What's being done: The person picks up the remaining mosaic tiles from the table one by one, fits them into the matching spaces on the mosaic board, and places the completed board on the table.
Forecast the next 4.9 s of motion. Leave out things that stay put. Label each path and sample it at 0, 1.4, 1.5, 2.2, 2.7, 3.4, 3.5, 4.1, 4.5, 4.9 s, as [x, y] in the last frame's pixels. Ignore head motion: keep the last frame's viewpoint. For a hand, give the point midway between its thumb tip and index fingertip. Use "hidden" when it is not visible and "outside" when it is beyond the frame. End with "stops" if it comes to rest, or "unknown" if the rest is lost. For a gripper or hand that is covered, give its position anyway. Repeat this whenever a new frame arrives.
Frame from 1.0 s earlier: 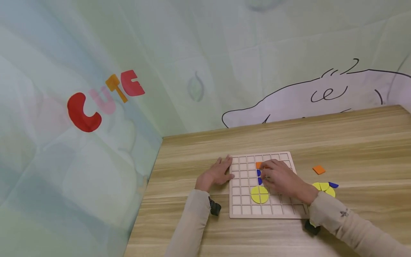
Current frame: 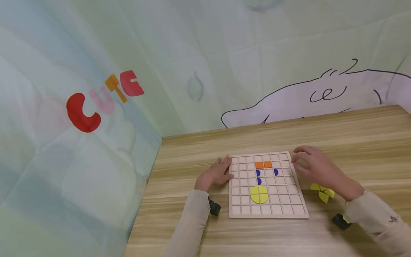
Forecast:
yellow quarter-circle tile: [315, 186] [314, 186] [315, 186] [312, 183] [296, 175] [277, 183] [276, 185] [273, 189] stops
right hand: [284, 165] [303, 186] [304, 186] [302, 183] [289, 176] [271, 183] [269, 185] [265, 189] stops

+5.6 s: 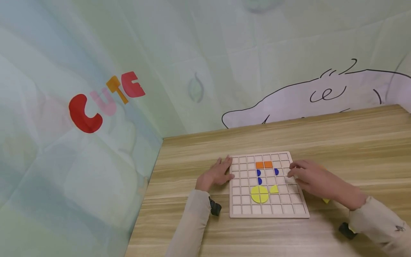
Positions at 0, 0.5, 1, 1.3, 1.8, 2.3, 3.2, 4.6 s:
yellow quarter-circle tile: hidden hidden [322, 185] [322, 184] [320, 184] [312, 180] [291, 182] [275, 195]
right hand: [282, 178] [303, 179] [311, 185] [309, 185] [308, 184] [302, 181] [282, 181] [268, 196]

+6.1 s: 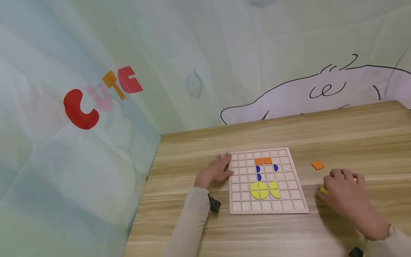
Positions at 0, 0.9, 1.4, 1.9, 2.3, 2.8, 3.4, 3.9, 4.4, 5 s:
yellow quarter-circle tile: [324, 191] [323, 191] [321, 191] [322, 189] [317, 186] [303, 180] [286, 184] [283, 184] stops
right hand: [312, 191] [316, 194] [314, 193] [316, 191] [311, 186] [297, 179] [281, 183] [278, 183] [276, 183] [275, 185]

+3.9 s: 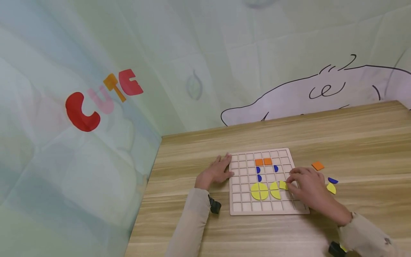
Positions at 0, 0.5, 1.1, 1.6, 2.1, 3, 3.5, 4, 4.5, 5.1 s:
yellow quarter-circle tile: [331, 188] [331, 188] [331, 188] [331, 188] [331, 188] [330, 188] [330, 188] [329, 189] [318, 181] [299, 183]
right hand: [278, 184] [276, 184] [275, 185] [278, 183] [301, 183] [321, 186] [319, 188] [317, 189] [309, 181] [291, 185]

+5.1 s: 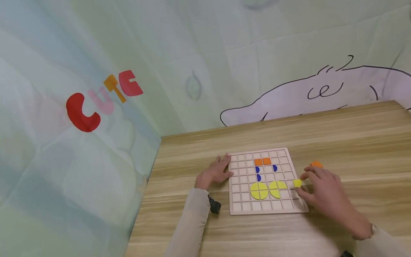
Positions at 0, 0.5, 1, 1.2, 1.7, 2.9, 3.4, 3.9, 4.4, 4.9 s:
yellow quarter-circle tile: [297, 183] [286, 192] stops
blue semicircle tile: [331, 179] [331, 179] [331, 179] [331, 179] [331, 179] hidden hidden [327, 177] [326, 178] [316, 175]
right hand: [289, 185] [278, 194] [276, 193] [276, 194] [280, 194] [322, 182] [323, 180] [324, 180] [322, 179] [308, 177]

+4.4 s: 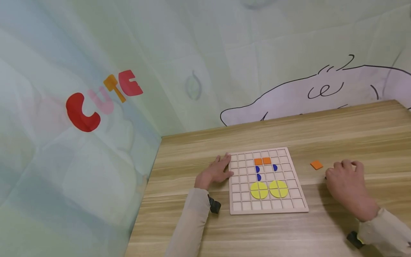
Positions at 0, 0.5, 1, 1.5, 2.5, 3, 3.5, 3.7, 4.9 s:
blue semicircle tile: [326, 178] [316, 175] [298, 171] [284, 172] [278, 175] stops
right hand: [322, 179] [308, 177] [290, 170] [276, 171] [273, 174] [274, 175] [272, 175] [272, 175] [291, 164]

